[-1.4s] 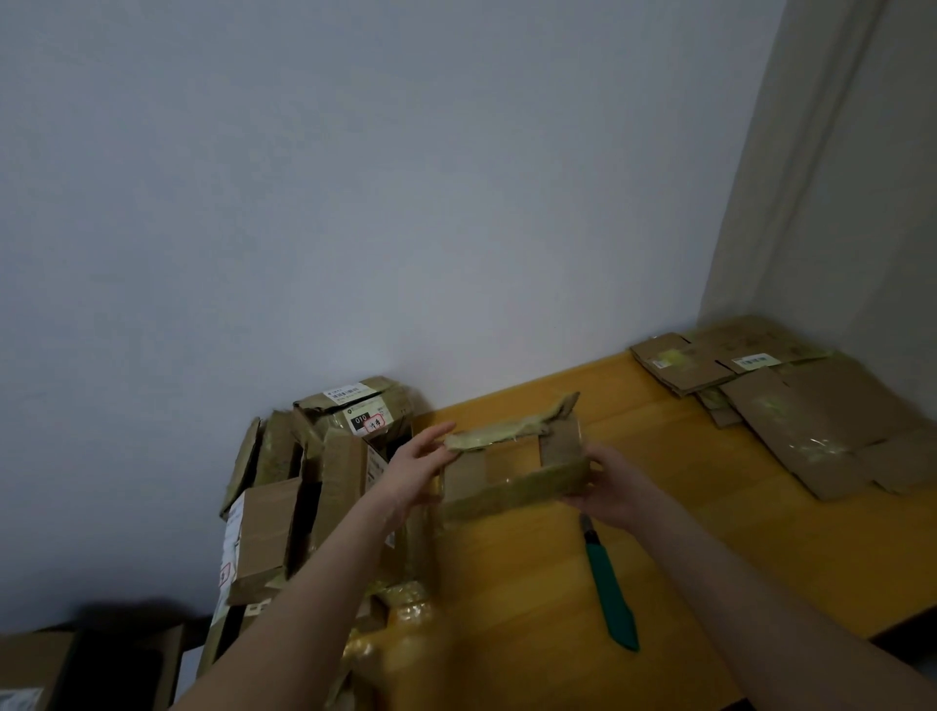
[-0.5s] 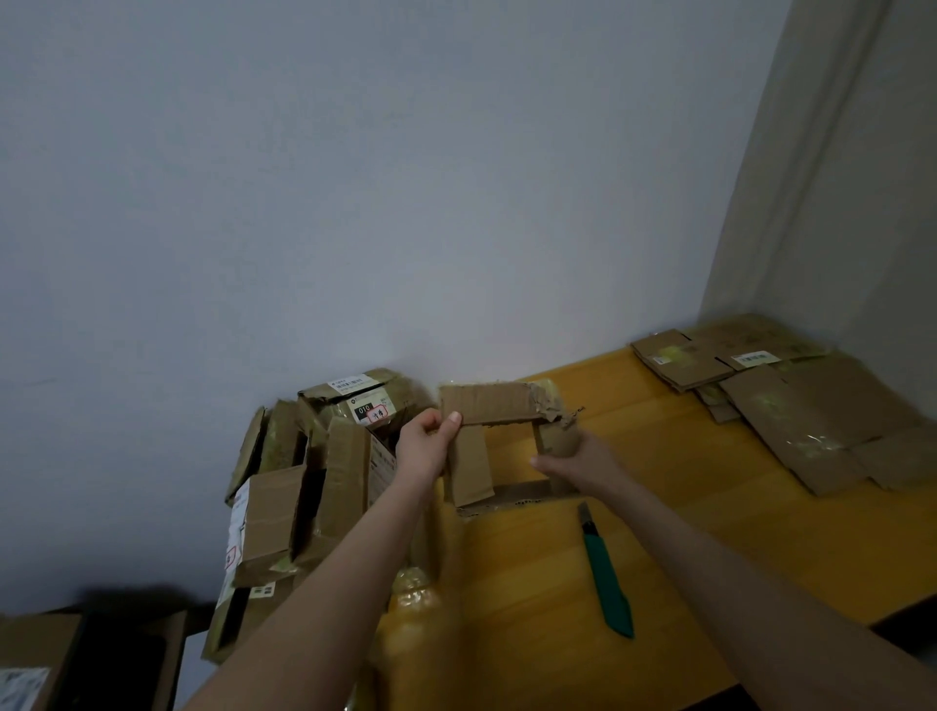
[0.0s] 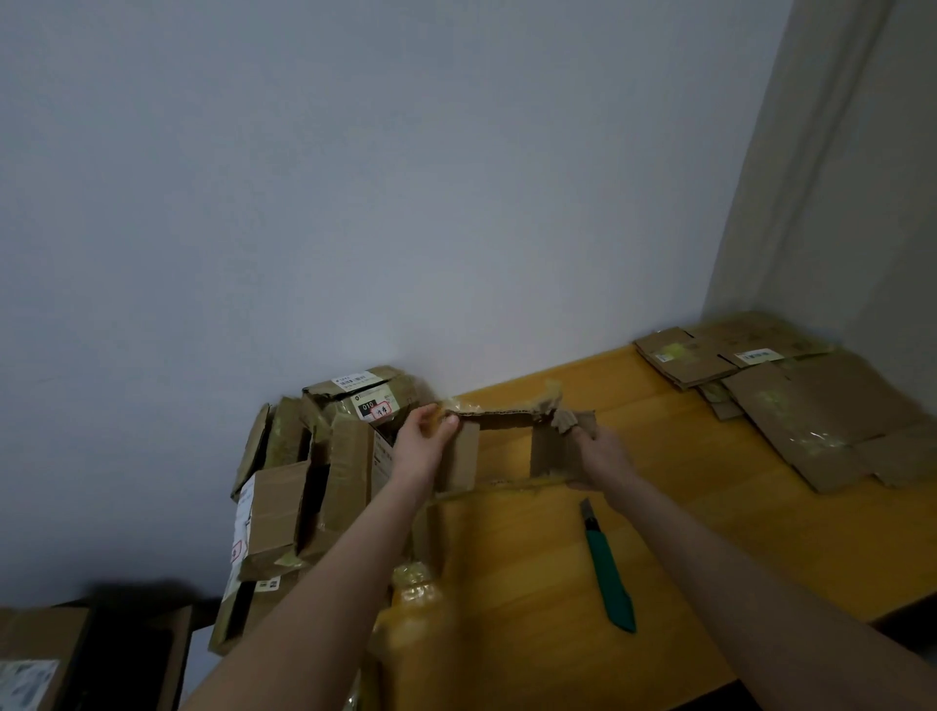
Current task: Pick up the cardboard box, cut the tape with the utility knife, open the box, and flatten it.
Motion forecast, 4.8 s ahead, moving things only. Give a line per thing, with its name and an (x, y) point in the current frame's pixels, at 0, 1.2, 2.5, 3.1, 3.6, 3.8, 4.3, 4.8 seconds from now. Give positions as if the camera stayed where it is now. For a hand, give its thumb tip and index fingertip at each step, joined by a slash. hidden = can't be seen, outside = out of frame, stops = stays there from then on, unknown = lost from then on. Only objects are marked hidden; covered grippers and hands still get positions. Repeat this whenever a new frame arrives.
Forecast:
small cardboard box covered in yellowish tape: (509, 447) (532, 443) (494, 478) (565, 544) (555, 538) (552, 534) (554, 539) (551, 548)
left hand: (457, 419)/(443, 413) (463, 456)/(466, 459) (447, 470)/(430, 447) (506, 562)/(470, 531) (540, 535)/(522, 500) (541, 544)/(524, 508) (540, 578)/(521, 538) (546, 590)/(528, 554)
right hand: (572, 427)/(571, 437) (598, 406)/(590, 431) (548, 525)/(572, 540) (575, 556)/(586, 526) (543, 534)/(551, 496) (544, 538)/(550, 501) (551, 562)/(556, 524) (552, 579)/(563, 552)

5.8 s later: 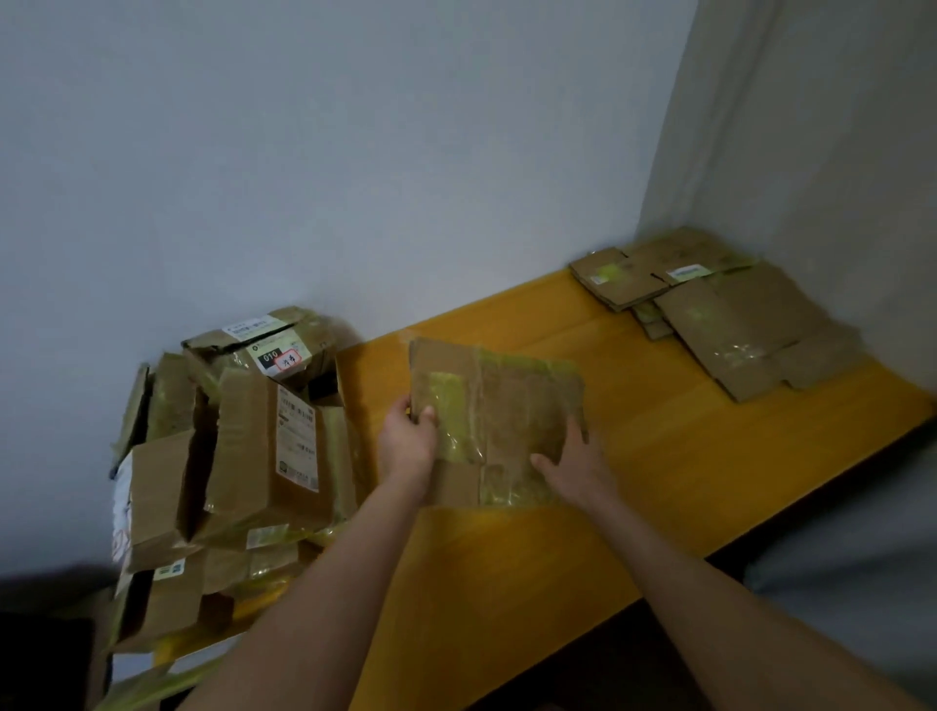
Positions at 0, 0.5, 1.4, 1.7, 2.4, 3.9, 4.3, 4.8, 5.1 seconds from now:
small cardboard box covered in yellowish tape: (495, 425) (639, 292) (745, 208) (778, 177) (684, 254) stops
small cardboard box with white shipping label: (266, 454) (266, 454) (266, 454) (266, 454) (266, 454) (374, 342) (431, 370) (457, 387) (470, 424)
left hand: (425, 404)/(411, 394) (543, 314)/(513, 296) (679, 288)/(641, 275) (639, 290)/(611, 260) (400, 388)/(381, 346) (387, 340)/(309, 323) (441, 365)/(367, 347) (436, 387)/(430, 386) (446, 405)/(389, 390)
right hand: (532, 451)/(575, 413) (631, 327)/(679, 295) (687, 280)/(686, 263) (655, 264)/(653, 241) (423, 369)/(421, 337) (371, 355)/(380, 334) (462, 395)/(436, 365) (481, 402)/(495, 413) (487, 409)/(498, 391)

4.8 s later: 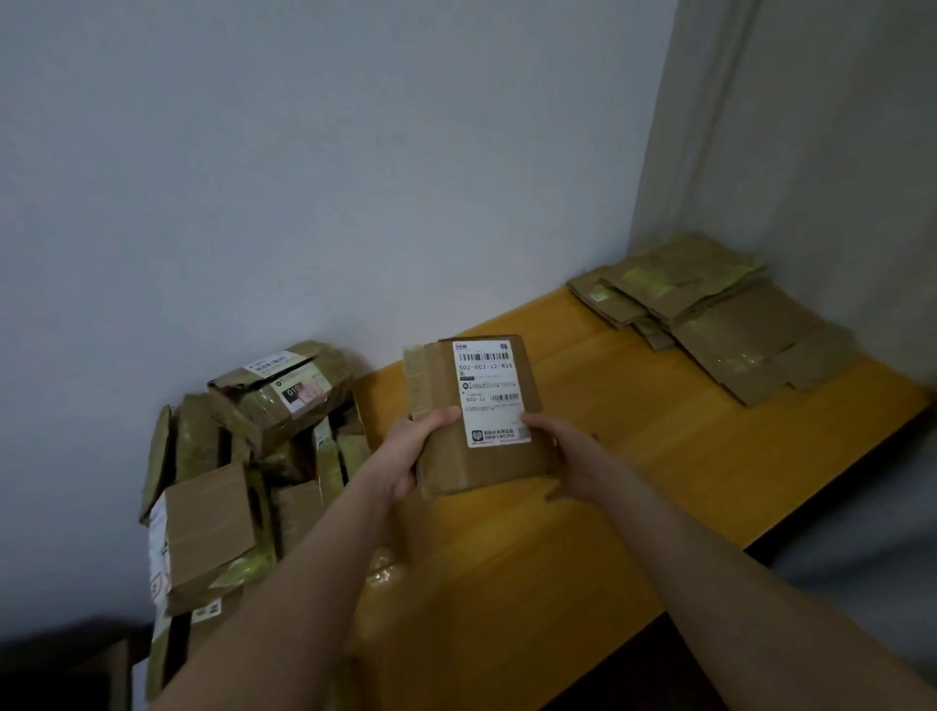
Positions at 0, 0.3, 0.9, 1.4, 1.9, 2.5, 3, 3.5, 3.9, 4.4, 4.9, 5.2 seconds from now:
small cardboard box with white shipping label: (477, 412) (489, 447) (490, 452) (485, 441) (489, 469) (490, 469) (475, 477) (457, 473) (459, 470) (461, 470) (462, 470) (504, 475)
green utility knife: (602, 479) (602, 479) (602, 479) (602, 479) (602, 479) (602, 479) (619, 463) (586, 437) (602, 473) (591, 489) (632, 488) (592, 433)
left hand: (465, 413)/(454, 413) (473, 430)/(413, 419) (461, 398)/(425, 411) (427, 414)/(426, 423) (460, 420)/(446, 415) (511, 451)/(457, 387) (517, 479)/(498, 410) (487, 497)/(474, 413) (485, 495)/(475, 413) (487, 495)/(474, 414) (486, 497)/(476, 415) (486, 480)/(530, 434)
right hand: (508, 425)/(518, 434) (512, 431)/(519, 413) (519, 429)/(531, 420) (575, 371)/(525, 403) (510, 456)/(558, 413) (523, 430)/(525, 412) (602, 497)/(610, 470) (549, 441)/(548, 434) (555, 466)/(550, 441) (557, 479)/(545, 454) (588, 474)/(581, 454) (559, 430)/(561, 432)

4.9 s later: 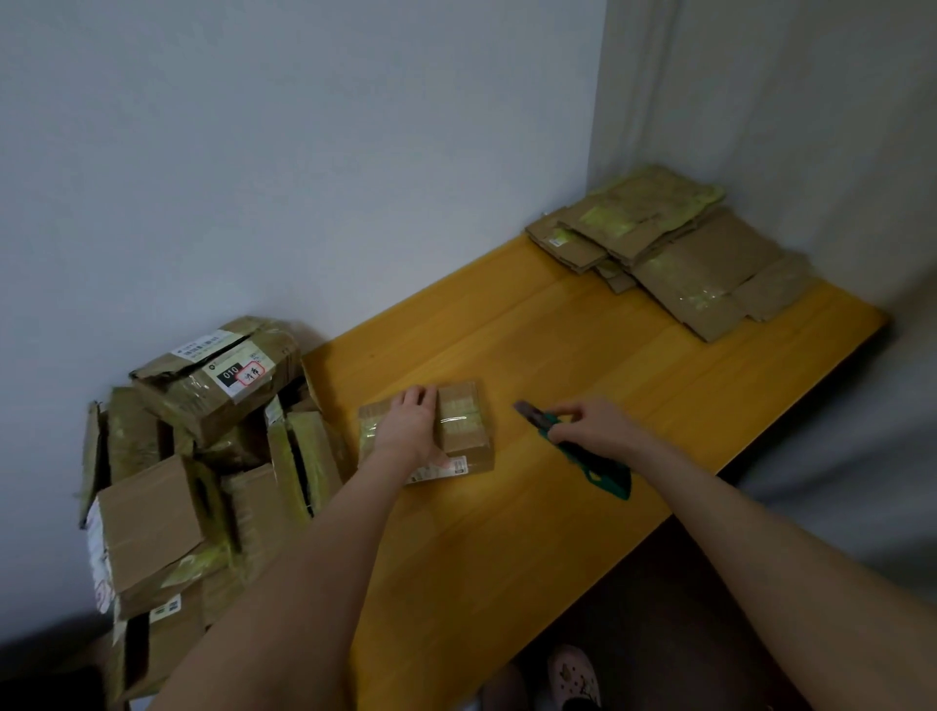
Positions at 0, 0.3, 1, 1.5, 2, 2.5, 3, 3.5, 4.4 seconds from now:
small cardboard box with white shipping label: (426, 434) (467, 435) (417, 419) (408, 417) (406, 419) (409, 417) (423, 427) (414, 427) (409, 427)
green utility knife: (574, 450) (531, 397) (515, 425) (512, 420) (524, 423) (542, 433) (469, 388) (456, 381) (444, 439)
left hand: (447, 461)/(431, 379) (444, 445)/(485, 394) (449, 450)/(418, 369) (420, 450)/(419, 366) (423, 457)/(417, 368) (431, 450)/(412, 365) (422, 404)/(381, 388) (404, 383)/(373, 365) (393, 381)/(367, 363)
right hand: (545, 430)/(539, 410) (515, 388)/(518, 389) (502, 413)/(503, 419) (507, 417)/(493, 402) (508, 424)/(489, 400) (524, 427)/(526, 434) (462, 374)/(463, 380) (446, 372)/(452, 379) (440, 430)/(431, 390)

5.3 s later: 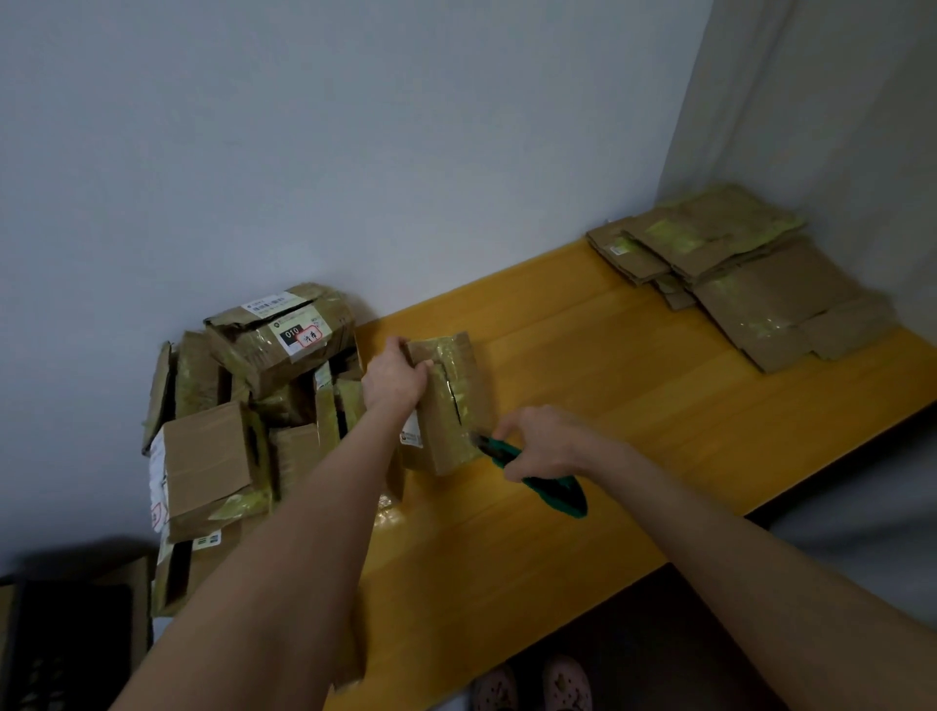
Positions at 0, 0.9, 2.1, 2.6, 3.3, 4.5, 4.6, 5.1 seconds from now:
small cardboard box with white shipping label: (444, 403) (445, 412) (472, 378) (471, 388) (473, 402) (471, 406) (476, 391) (452, 387)
green utility knife: (531, 474) (565, 471) stops
left hand: (429, 359)/(404, 343) (440, 400)/(398, 342) (449, 346)/(443, 344) (446, 356)/(439, 353) (479, 334)/(473, 302) (491, 367)/(467, 328) (491, 366)/(461, 332) (457, 381)/(461, 368)
right hand: (507, 473)/(493, 437) (454, 411)/(475, 382) (494, 373)/(522, 341) (523, 367)/(506, 366) (500, 348)/(514, 331) (502, 361)/(532, 354) (502, 361)/(548, 358) (531, 402)/(544, 410)

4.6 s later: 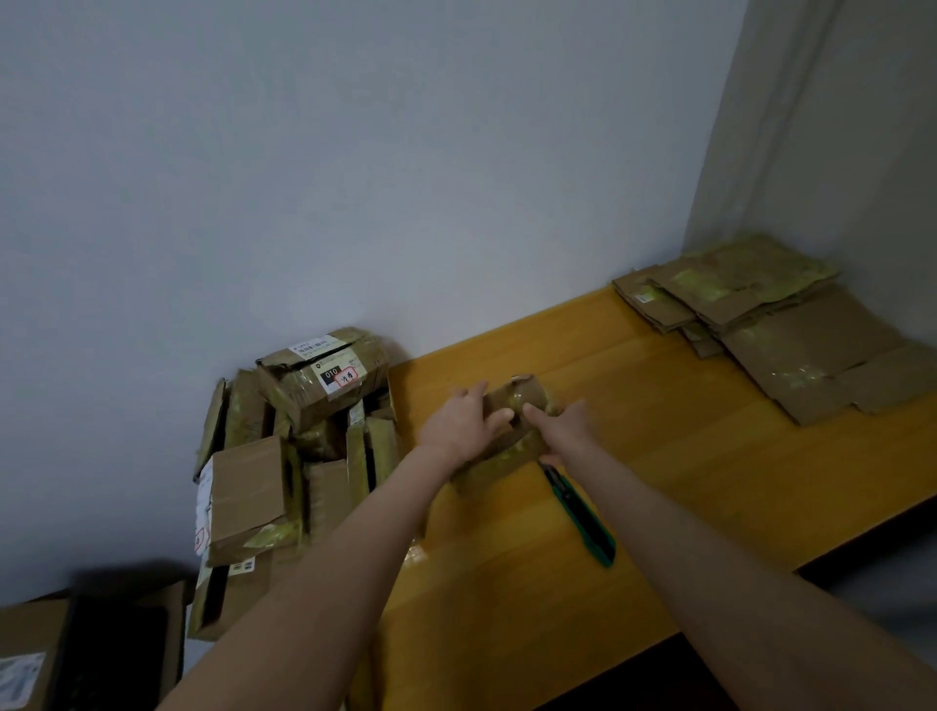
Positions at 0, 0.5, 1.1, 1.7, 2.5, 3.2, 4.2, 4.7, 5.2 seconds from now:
small cardboard box with white shipping label: (498, 434) (474, 430) (473, 433) (465, 435) (486, 416) (503, 449) (512, 427) (498, 417) (491, 430)
green utility knife: (580, 516) (580, 516) (579, 461) (562, 465) (559, 473) (565, 525) stops
left hand: (512, 411)/(484, 377) (480, 424)/(484, 412) (496, 438)/(501, 429) (489, 440)/(490, 438) (464, 431)/(475, 436) (480, 478)/(485, 464) (480, 433)/(483, 437) (455, 412)/(459, 398) (472, 388)/(479, 362)
right hand: (523, 406)/(569, 404) (552, 447)/(566, 455) (567, 472)/(579, 458) (559, 468)/(545, 430) (552, 476)/(546, 437) (486, 458)/(522, 432) (540, 412)/(552, 417) (522, 414)/(540, 408) (533, 401)/(523, 411)

